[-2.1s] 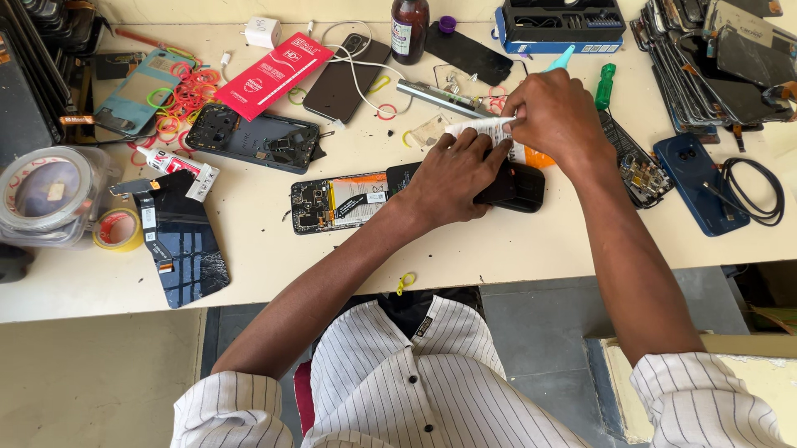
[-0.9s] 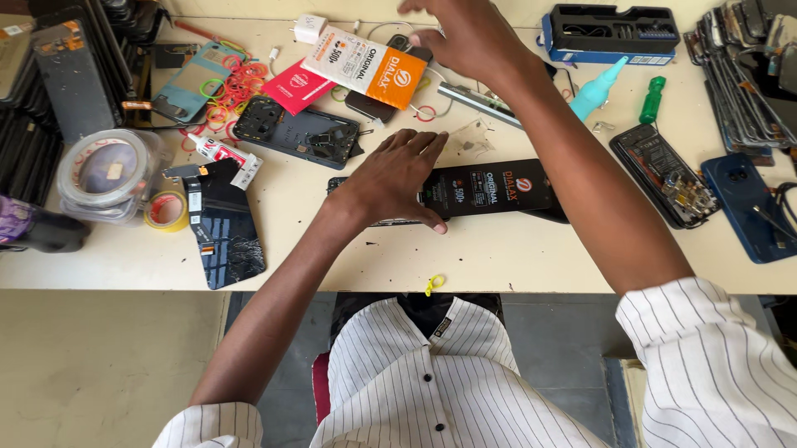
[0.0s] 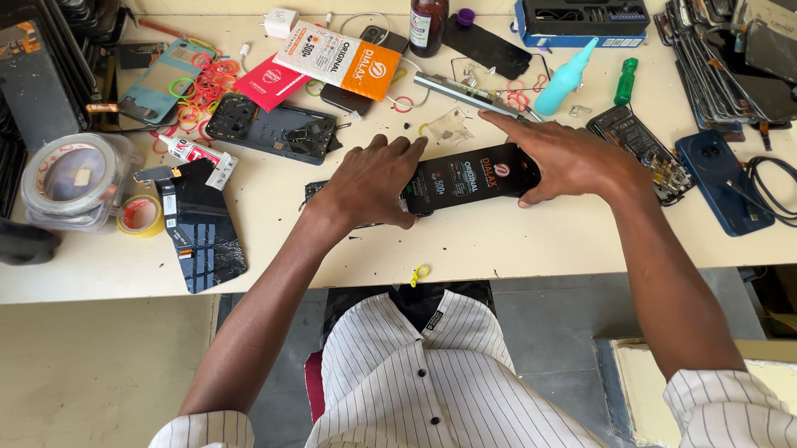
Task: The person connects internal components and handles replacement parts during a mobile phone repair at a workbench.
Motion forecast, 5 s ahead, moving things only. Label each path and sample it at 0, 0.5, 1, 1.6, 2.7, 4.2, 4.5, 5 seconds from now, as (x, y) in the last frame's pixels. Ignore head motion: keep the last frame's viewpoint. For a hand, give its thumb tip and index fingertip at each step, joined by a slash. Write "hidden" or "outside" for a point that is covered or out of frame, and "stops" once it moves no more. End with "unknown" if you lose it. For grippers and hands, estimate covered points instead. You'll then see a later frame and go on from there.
black Dialax replacement screen: (471, 178) (446, 163) (431, 149) (426, 156) stops
opened phone body with exposed battery: (364, 205) (346, 205) (337, 208) (349, 223) stops
left hand: (403, 229)/(416, 145) (394, 226)/(389, 134) (400, 222)/(372, 128) (409, 188)/(393, 119) (384, 105)/(375, 136) (397, 126)/(383, 148) (398, 122)/(384, 140) (400, 130)/(386, 140)
right hand: (526, 213)/(492, 110) (503, 177)/(438, 102) (487, 149)/(416, 96) (424, 141)/(429, 137) (434, 144)/(437, 141) (444, 131)/(447, 128) (443, 132)/(445, 131) (430, 149)/(434, 147)

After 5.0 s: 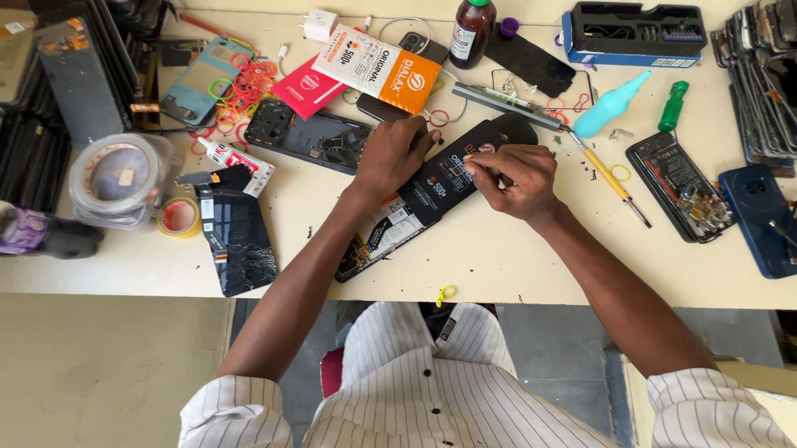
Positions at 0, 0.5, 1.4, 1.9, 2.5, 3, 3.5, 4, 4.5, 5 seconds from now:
left hand: (435, 133)/(419, 141) (432, 136)/(422, 153) (424, 150)/(425, 148) (363, 227)/(377, 171) (354, 239)/(368, 175) (349, 240)/(372, 173) (351, 242)/(375, 179) stops
right hand: (467, 159)/(471, 158) (531, 111)/(525, 129) (486, 131)/(488, 142) (413, 245)/(409, 238) (398, 265)/(393, 258) stops

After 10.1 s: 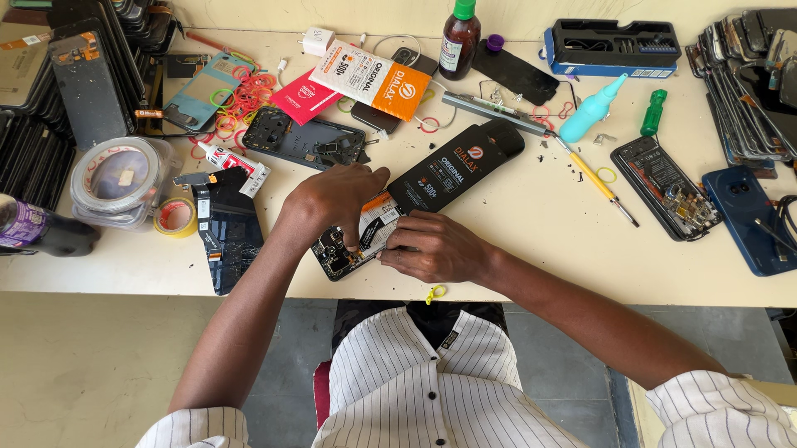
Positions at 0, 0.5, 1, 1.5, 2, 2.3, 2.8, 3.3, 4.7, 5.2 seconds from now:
left hand: (346, 251)/(374, 188) (345, 249)/(369, 188) (348, 245)/(366, 189) (379, 171)/(400, 156) (437, 138)/(432, 152) (434, 155)/(443, 153) (429, 146)/(441, 134) (431, 143)/(444, 130) (439, 127)/(469, 125) (437, 123)/(468, 129)
right hand: (388, 267)/(386, 259) (391, 274)/(385, 268) (399, 261)/(409, 257) (401, 248)/(422, 248) (497, 124)/(498, 121) (489, 129)/(487, 123) (498, 116)/(490, 110) (520, 107)/(496, 118) (517, 137)/(451, 140) (519, 129)/(449, 140)

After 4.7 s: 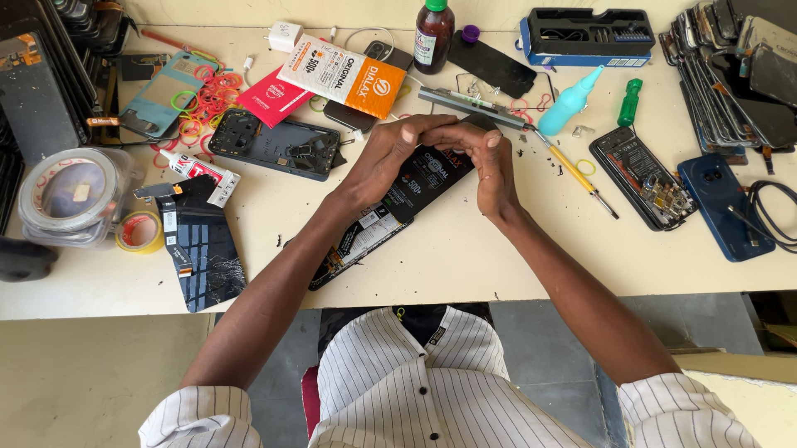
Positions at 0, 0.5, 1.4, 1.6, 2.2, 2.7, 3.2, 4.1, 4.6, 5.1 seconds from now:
black Dialax replacement screen: (426, 174) (426, 175) (431, 153) (436, 159) (436, 159) (435, 168) (431, 166) stops
opened phone body with exposed battery: (356, 240) (356, 240) (336, 224) (347, 233) (347, 233) (346, 254) (331, 242) (383, 266) (387, 271) (383, 265)
left hand: (415, 129)/(448, 121) (412, 124)/(447, 124) (482, 229)/(470, 197) (477, 210)/(475, 196) (432, 132)/(422, 134) (400, 242)/(377, 137) (394, 235)/(377, 131) (423, 235)/(382, 130) (428, 236)/(380, 133) (414, 178)/(370, 124)
right hand: (499, 137)/(430, 136) (502, 128)/(427, 136) (529, 119)/(463, 152) (529, 118)/(466, 153) (516, 109)/(478, 138) (505, 147)/(472, 81) (489, 159)/(444, 88) (478, 137)/(462, 76) (477, 121)/(450, 81) (457, 124)/(467, 100)

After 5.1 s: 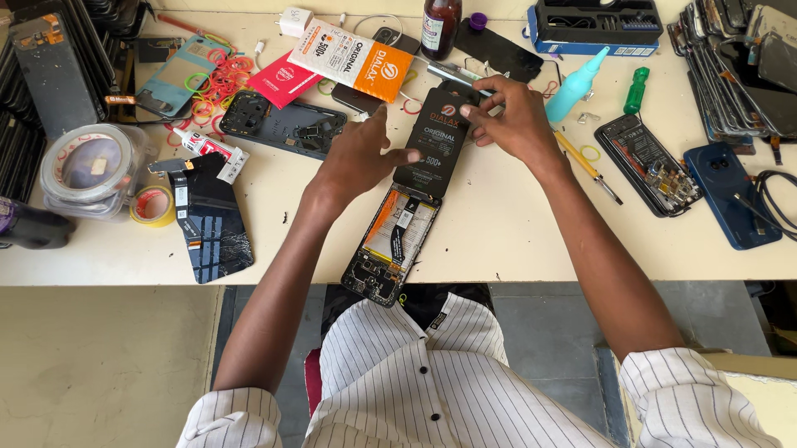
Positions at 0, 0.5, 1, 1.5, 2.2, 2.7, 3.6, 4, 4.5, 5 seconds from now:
black Dialax replacement screen: (438, 142) (435, 141) (439, 139) (438, 129) (442, 127) (437, 126) (436, 128) (441, 125) (448, 128) (447, 131)
left hand: (423, 159)/(381, 107) (420, 100)/(411, 92) (419, 94)/(422, 94) (420, 98)/(423, 91) (417, 102)/(424, 93) (416, 104)/(424, 95) (409, 104)/(421, 100) (399, 97)/(408, 92) (401, 93)/(411, 82) (404, 99)/(420, 92)
right hand: (466, 109)/(476, 85) (474, 94)/(474, 88) (484, 94)/(473, 89) (475, 93)/(469, 89) stops

